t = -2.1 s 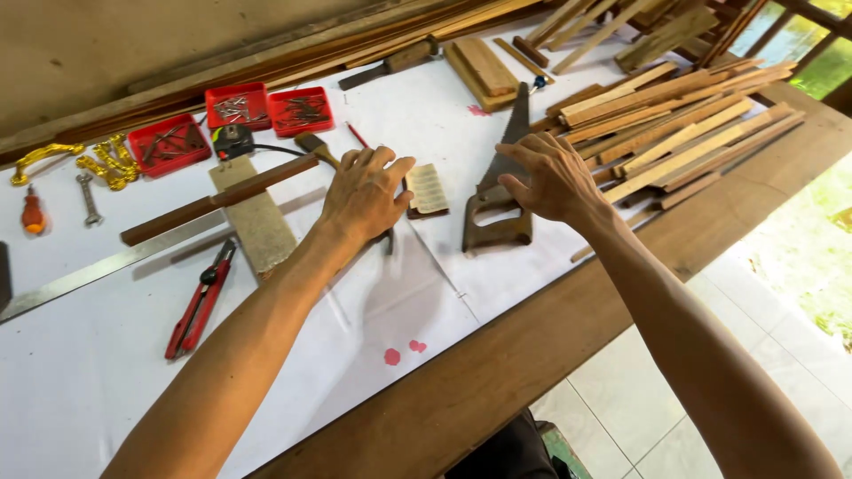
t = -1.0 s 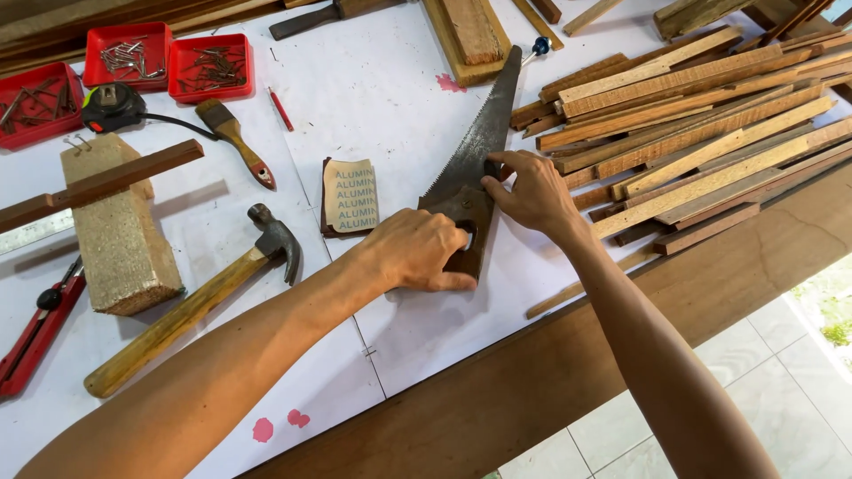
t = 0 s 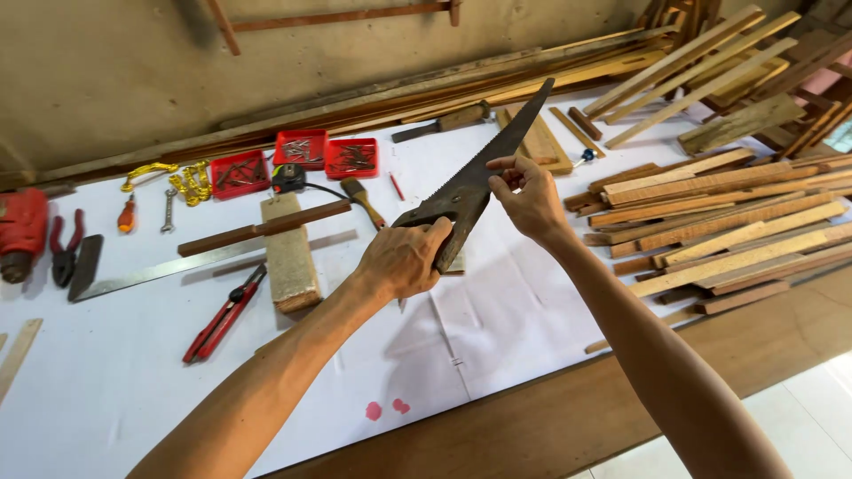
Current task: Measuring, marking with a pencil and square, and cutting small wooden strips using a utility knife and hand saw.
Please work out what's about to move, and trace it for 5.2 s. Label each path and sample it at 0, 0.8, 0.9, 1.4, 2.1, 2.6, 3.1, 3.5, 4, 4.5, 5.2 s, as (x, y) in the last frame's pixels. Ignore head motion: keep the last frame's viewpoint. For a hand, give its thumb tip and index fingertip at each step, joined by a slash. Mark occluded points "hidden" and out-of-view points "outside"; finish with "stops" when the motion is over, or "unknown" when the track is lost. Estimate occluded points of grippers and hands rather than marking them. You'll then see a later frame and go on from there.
hand saw with wooden handle: (477, 180) (215, 236) (215, 238) (219, 232) (226, 232) (214, 236) (229, 217) (244, 222) (250, 231) stops
dark brown notched wooden strip: (266, 228) (266, 228) (266, 228) (266, 238) (261, 242) (252, 246) (264, 244) (273, 245) (277, 241) (285, 247) (284, 246)
left hand: (434, 259)/(436, 237) (205, 290)/(201, 298) (208, 297)/(206, 302) (217, 282)/(222, 291) (233, 278)/(235, 284) (213, 288)/(207, 264) (233, 260)/(212, 238) (255, 273)/(225, 246) (257, 279)/(230, 253) (266, 277)/(239, 254) (263, 274)/(238, 253)
right hand: (490, 181)/(489, 169) (259, 214)/(261, 202) (272, 225)/(269, 213) (272, 243)/(268, 232) (263, 240)/(262, 235) (254, 245)/(261, 242) (270, 242)/(275, 238) (278, 239)/(280, 237) (280, 238)/(287, 238) (287, 242)/(292, 246) (287, 242)/(293, 243)

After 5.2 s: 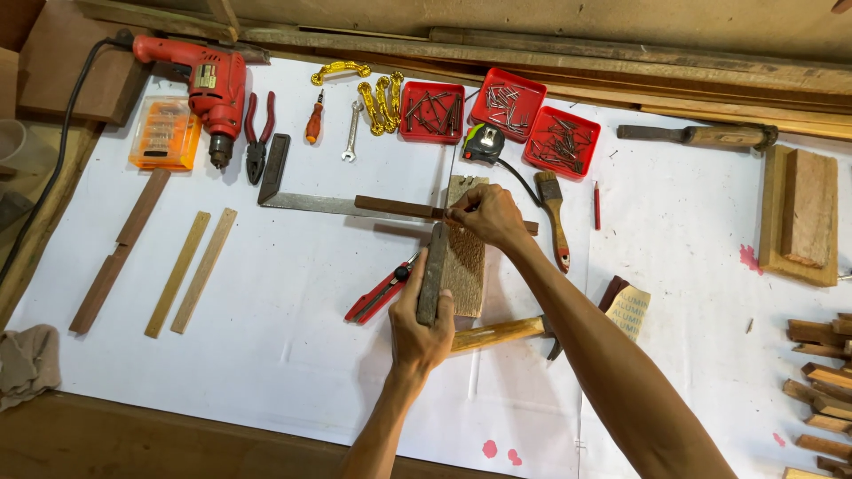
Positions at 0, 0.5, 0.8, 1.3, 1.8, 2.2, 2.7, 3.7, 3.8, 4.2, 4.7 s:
hand saw with wooden handle: (441, 220) (442, 226) (442, 228) (445, 227) (443, 227) (441, 236) (441, 226) (440, 233) (442, 221) (440, 224) (438, 238)
left hand: (443, 293)/(420, 250) (442, 301)/(419, 255) (439, 303)/(419, 257) (441, 302)/(422, 256) (441, 302)/(421, 255) (440, 310)/(420, 265) (440, 297)/(419, 252) (438, 308)/(418, 262) (442, 292)/(421, 249) (441, 296)/(420, 252) (437, 313)/(417, 265)

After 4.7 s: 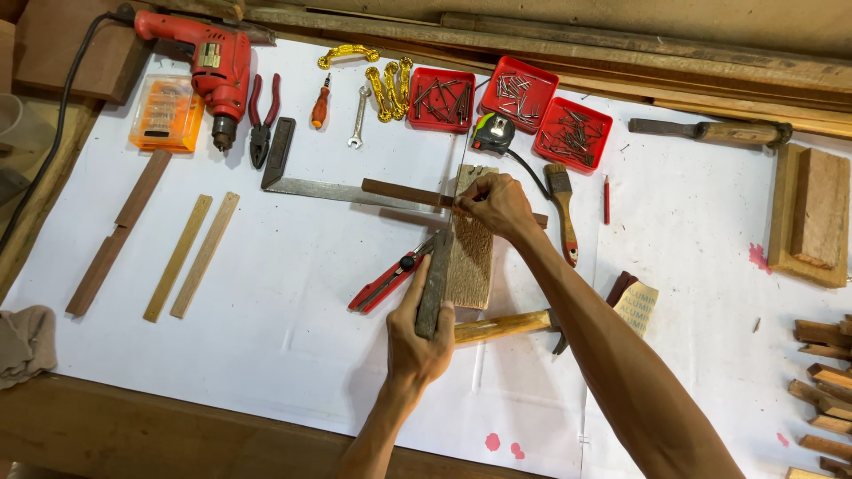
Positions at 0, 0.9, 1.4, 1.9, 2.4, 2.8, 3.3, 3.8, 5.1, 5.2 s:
hand saw with wooden handle: (446, 229) (448, 219) (446, 229) (443, 238) (442, 246) (444, 228) (440, 214) (425, 213) outside outside
dark brown notched wooden strip: (455, 202) (454, 202) (454, 200) (454, 200) (454, 201) (453, 201) (451, 199) (445, 213) (470, 231) (470, 231)
left hand: (443, 305)/(423, 255) (446, 295)/(424, 248) (443, 302)/(424, 253) (441, 314)/(419, 262) (440, 324)/(417, 273) (440, 302)/(421, 252) (436, 288)/(416, 242) (421, 292)/(398, 243) outside outside
right hand: (461, 200)/(464, 203) (460, 200)/(463, 204) (460, 199)/(463, 204) (460, 197)/(462, 202) (460, 199)/(462, 202) (458, 201)/(461, 203) (458, 198)/(461, 196) (461, 194)/(460, 188) outside/(848, 445) outside

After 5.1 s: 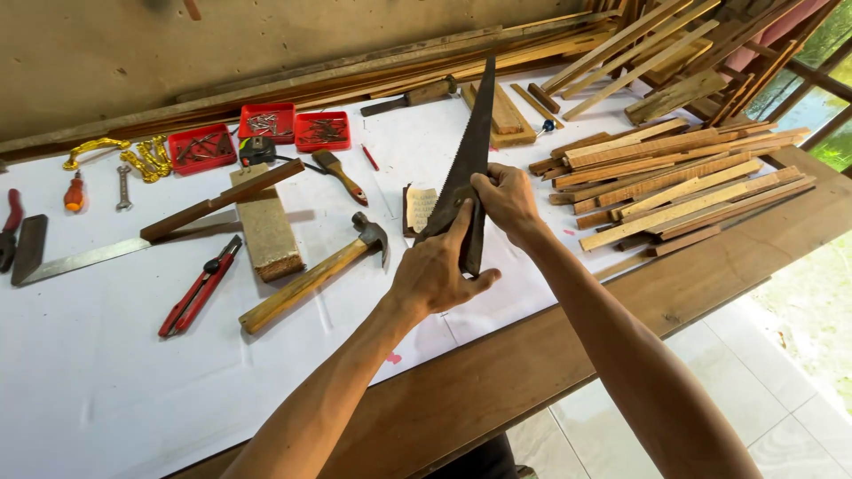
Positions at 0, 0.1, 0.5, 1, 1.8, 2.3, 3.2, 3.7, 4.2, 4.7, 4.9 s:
dark brown notched wooden strip: (224, 200) (224, 200) (224, 200) (224, 200) (224, 200) (224, 200) (208, 197) (232, 199) (250, 202) (233, 209) (228, 208)
left hand: (498, 277)/(462, 199) (513, 281)/(481, 199) (516, 240)/(495, 191) (511, 232)/(496, 191) (435, 235)/(425, 233) (279, 262)/(260, 270) (194, 202)/(190, 198) (222, 217)/(209, 203) (234, 218)/(231, 203) (234, 221)/(215, 214) (235, 220)/(215, 219)
right hand: (475, 176)/(469, 187) (491, 178)/(487, 190) (488, 171)/(487, 183) (489, 173)/(490, 173) (463, 190)/(460, 184) (304, 230)/(296, 220) (219, 200)/(211, 184) (227, 174)/(253, 184) (261, 210)/(260, 193) (240, 204)/(220, 191) (242, 209)/(215, 189)

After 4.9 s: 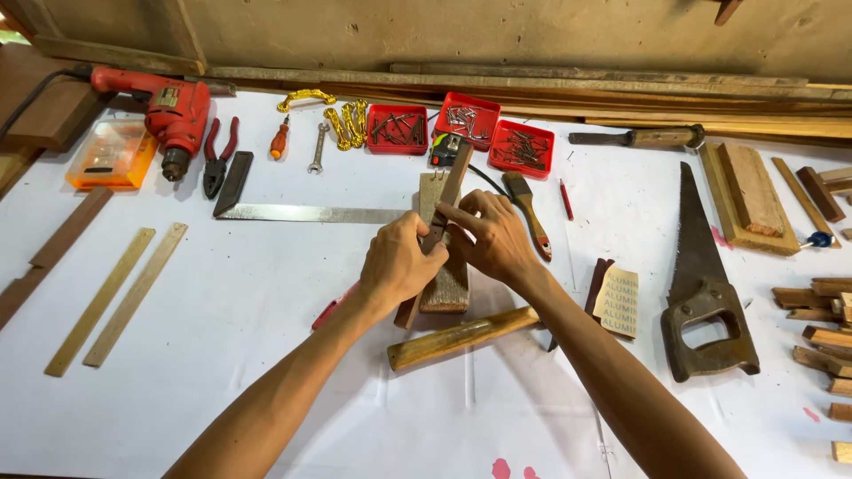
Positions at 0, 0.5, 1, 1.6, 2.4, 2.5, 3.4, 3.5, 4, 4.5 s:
dark brown notched wooden strip: (438, 229) (441, 259) (448, 257) (438, 266) (433, 252) (433, 252) (446, 260) stops
red utility knife: (343, 301) (343, 301) (343, 301) (344, 295) (344, 288) (343, 285) (366, 281) (368, 285) (374, 268) (379, 266)
left hand: (444, 247)/(422, 236) (458, 276)/(430, 251) (462, 269)/(437, 254) (415, 271)/(415, 246) (361, 288)/(347, 268) (361, 295)/(350, 271) (400, 286)/(391, 274) (415, 279)/(390, 282) (428, 267)/(390, 278) (432, 264)/(392, 276)
right hand: (452, 236)/(439, 207) (451, 255)/(438, 232) (458, 257)/(442, 234) (453, 259)/(435, 232) (381, 269)/(375, 257) (385, 264)/(373, 255) (447, 311)/(445, 217) (439, 309)/(444, 211) (443, 295)/(445, 211) (443, 298)/(445, 216)

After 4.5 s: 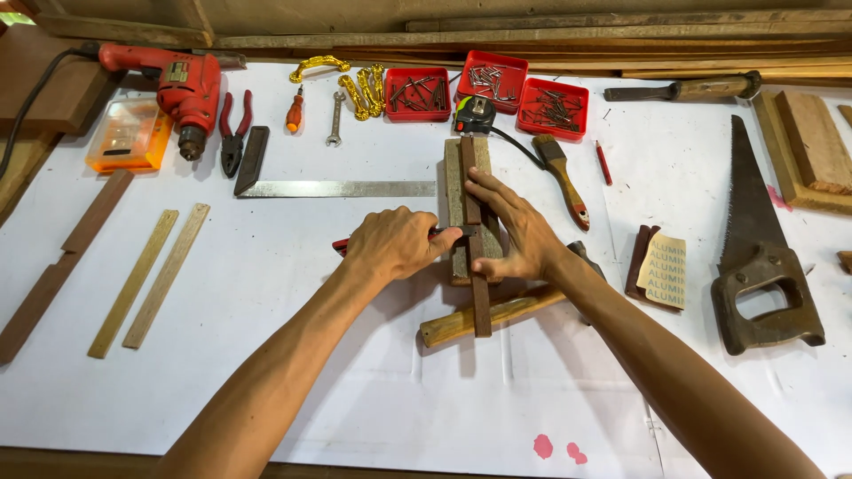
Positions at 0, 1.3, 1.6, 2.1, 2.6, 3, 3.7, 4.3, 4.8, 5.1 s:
red utility knife: (405, 239) (410, 228) (413, 228) (410, 244) (398, 238) (401, 236) (408, 244) (413, 252) (417, 262) (416, 254)
left hand: (460, 235)/(418, 249) (477, 239)/(429, 242) (475, 243)/(424, 242) (474, 244)/(431, 240) (457, 232)/(427, 242) (450, 233)/(423, 238) (463, 234)/(437, 241) (467, 238)/(441, 244) (464, 241)/(441, 248) (472, 236)/(446, 245)

